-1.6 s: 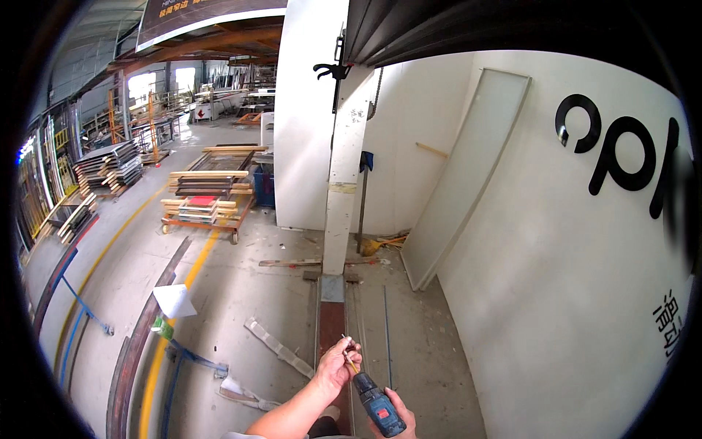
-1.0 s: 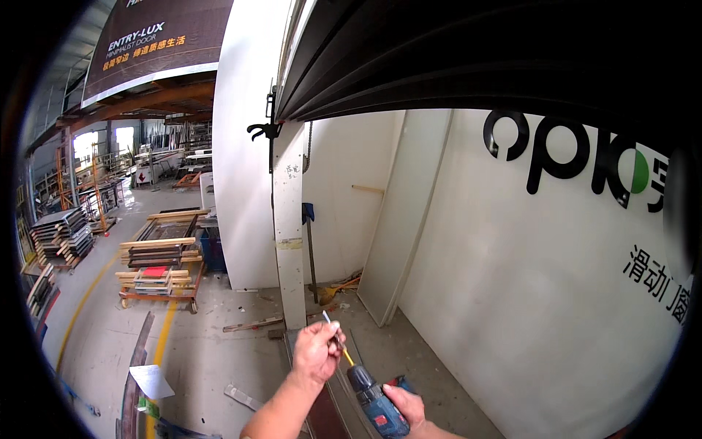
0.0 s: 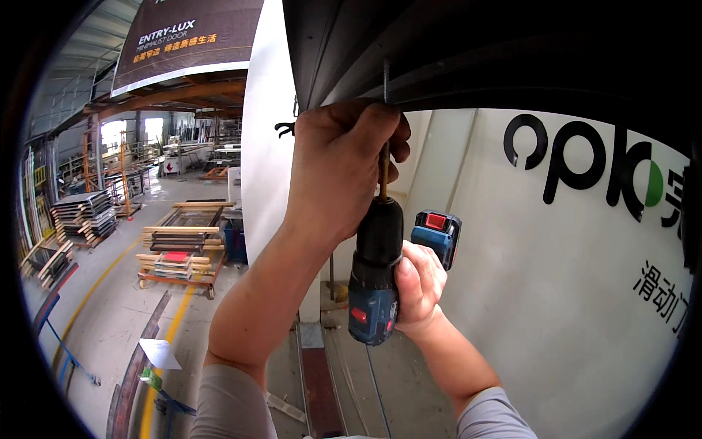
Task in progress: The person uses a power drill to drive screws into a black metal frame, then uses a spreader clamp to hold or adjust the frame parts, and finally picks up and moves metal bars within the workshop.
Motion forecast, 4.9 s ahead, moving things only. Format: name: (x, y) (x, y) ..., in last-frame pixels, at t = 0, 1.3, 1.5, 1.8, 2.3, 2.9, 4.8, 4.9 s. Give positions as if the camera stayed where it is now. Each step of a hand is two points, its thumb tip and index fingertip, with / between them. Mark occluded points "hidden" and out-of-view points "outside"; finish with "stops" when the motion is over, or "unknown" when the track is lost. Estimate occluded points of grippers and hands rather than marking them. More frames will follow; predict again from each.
blue and black cordless drill: (375, 280) (363, 259) (373, 260) (392, 247) (433, 236) (433, 246) (381, 257) (362, 254)
long silver screw: (386, 79) (375, 54) (390, 60) (406, 67) (458, 63) (455, 85) hidden hidden
left hand: (391, 106)/(403, 133) (382, 68)/(400, 88) (391, 74)/(407, 94) (324, 217)/(343, 206) (372, 297)/(370, 262) (388, 282)/(397, 261) (383, 69)/(401, 67) (380, 71)/(400, 68)
right hand: (377, 271)/(391, 257) (371, 248)/(379, 228) (381, 243)/(390, 222) (398, 238)/(407, 220) (469, 264)/(474, 214) (427, 258)/(450, 226) (410, 266)/(402, 217) (391, 264)/(394, 216)

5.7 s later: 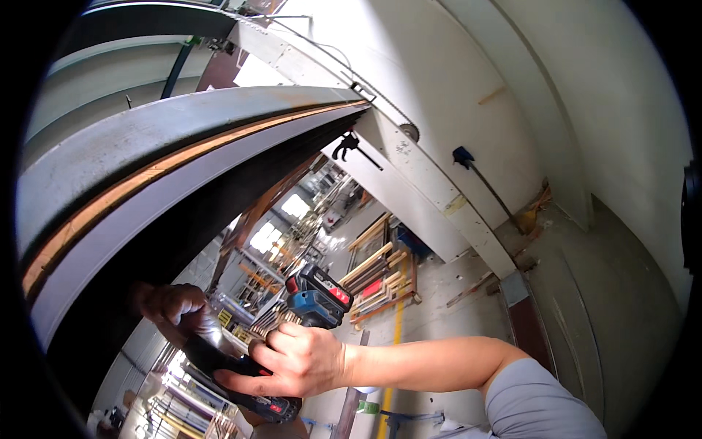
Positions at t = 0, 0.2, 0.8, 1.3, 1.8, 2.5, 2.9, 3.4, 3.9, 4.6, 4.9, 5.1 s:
blue and black cordless drill: (241, 379) (245, 384) (277, 369) (276, 357) (286, 349) (282, 338) (289, 338) (284, 342) (285, 342) (277, 336) (265, 335) (260, 337)
long silver screw: hidden hidden (183, 250) (161, 250) (160, 240) (158, 234) (160, 232) (154, 235) (153, 244) (149, 242) stops
left hand: (138, 280)/(143, 292) (141, 290)/(147, 304) (169, 292)/(167, 268) (282, 402)/(296, 372) (293, 372)/(295, 332) (322, 355)/(290, 351) (319, 355)/(297, 340) (314, 363)/(293, 347) (323, 352)/(306, 351) (307, 356)/(306, 331) (294, 356)/(288, 325) (279, 354)/(280, 319)
right hand: (267, 374)/(224, 375) (266, 375)/(226, 374) (295, 351)/(283, 354) (295, 349)/(245, 353) (301, 345)/(247, 349) (295, 338)/(248, 341) (300, 333)/(252, 339) (298, 339)/(247, 345) (285, 348)/(233, 347) (275, 352)/(225, 343) (274, 349)/(221, 340) (270, 346)/(218, 343)

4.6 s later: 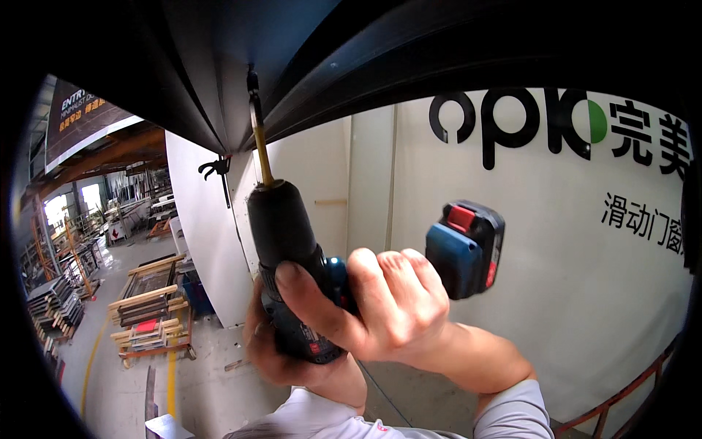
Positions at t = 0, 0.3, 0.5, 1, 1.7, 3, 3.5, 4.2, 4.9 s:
blue and black cordless drill: (294, 280) (290, 273) (293, 271) (308, 286) (435, 388) (376, 328) (364, 305) (356, 297) (348, 289)
long silver screw: hidden hidden hidden hidden (355, 297) (327, 119) (326, 82) (327, 88) (322, 81)
left hand: (298, 317)/(261, 301) (307, 307)/(260, 284) (308, 297)/(265, 272) (276, 340)/(283, 288) (352, 294)/(362, 286) (323, 146)/(365, 161) (324, 103)/(356, 114) (332, 107)/(359, 115) (332, 133)/(350, 131)
right hand: (339, 279)/(279, 260) (340, 275)/(276, 253) (337, 272)/(276, 255) (352, 297)/(305, 284) (440, 376)/(427, 378) (381, 312)/(393, 304) (365, 288)/(376, 271) (361, 282)/(368, 264) (358, 268)/(355, 256)

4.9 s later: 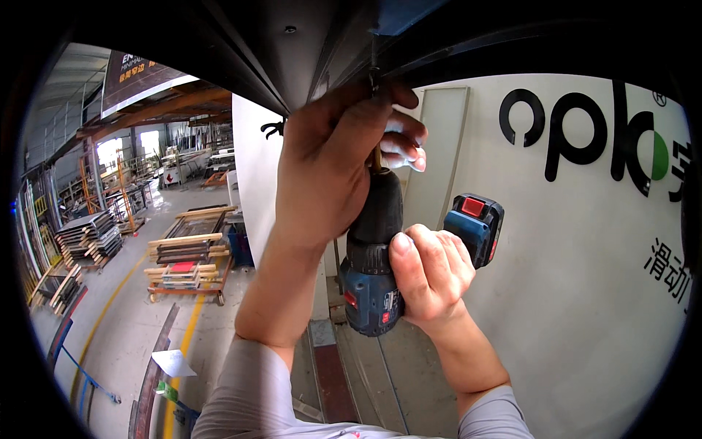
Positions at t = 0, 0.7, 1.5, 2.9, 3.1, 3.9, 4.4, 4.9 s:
blue and black cordless drill: (373, 266) (382, 256) (383, 250) (377, 249) (377, 249) (375, 246) stops
long silver screw: (374, 53) (381, 48) (377, 44) (375, 40) (376, 41) (372, 40) stops
left hand: (378, 105)/(402, 107) (380, 303)/(352, 238) (380, 299)/(366, 240) (365, 302)/(360, 290) (374, 302)/(365, 293) (374, 311)/(365, 298) (366, 314)/(355, 298) (368, 315)/(353, 297)
right hand: (391, 247)/(386, 234) (405, 248)/(387, 234) (416, 246)/(400, 225) (415, 256)/(384, 230) (415, 257)/(382, 231) (404, 266)/(381, 234) (386, 278)/(380, 230) (391, 283)/(378, 219)

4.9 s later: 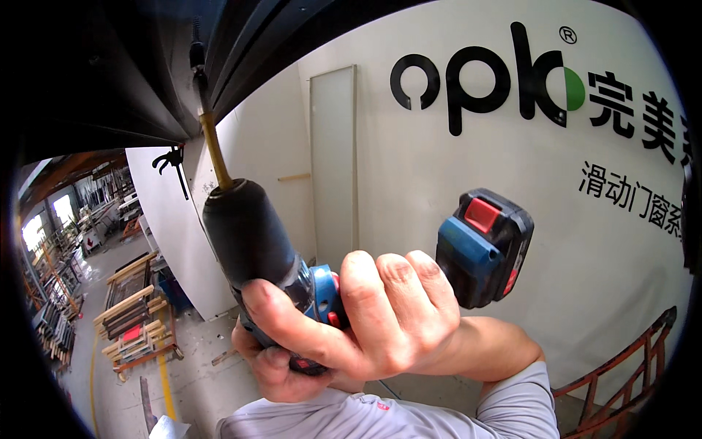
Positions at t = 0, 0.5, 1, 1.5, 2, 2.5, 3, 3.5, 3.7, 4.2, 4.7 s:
blue and black cordless drill: (272, 283) (266, 264) (280, 263) (272, 361) (229, 314) (229, 306) (225, 303) (220, 306) (223, 308) (220, 291) (217, 315)
long silver screw: (195, 30) (200, 24) (203, 17) (107, 55) (107, 55) (107, 60) (105, 53) (100, 61) (102, 62) (88, 62) hidden
left hand: (304, 352)/(279, 339) (305, 354)/(274, 335) (272, 339)/(262, 299) (308, 426)/(241, 330) (265, 388)/(211, 287) (260, 376)/(211, 273) (258, 375)/(212, 274) (253, 378)/(213, 273) (255, 384)/(216, 271) (231, 351)/(242, 292) (284, 373)/(262, 335)
right hand: (308, 325)/(259, 266) (299, 319)/(255, 251) (309, 314)/(263, 270) (314, 337)/(271, 358) (269, 312)/(214, 289) (271, 305)/(207, 276) (269, 306)/(202, 274) (270, 307)/(197, 278) (275, 305)/(198, 278) (283, 325)/(168, 291) (293, 326)/(184, 293)

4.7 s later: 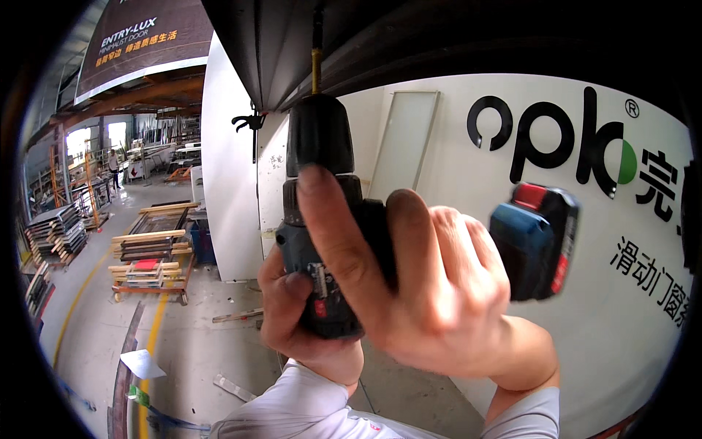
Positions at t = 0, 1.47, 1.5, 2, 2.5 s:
blue and black cordless drill: (327, 214) (389, 336) (391, 339) (394, 382) outside
left hand: (353, 281)/(342, 251) (233, 52)/(232, 48) (235, 51)/(235, 44) (233, 68)/(231, 65) (259, 39)/(262, 45)
right hand: (378, 242)/(337, 174) (386, 341)/(403, 307) (386, 346)/(403, 310) (387, 392)/(398, 357) outside

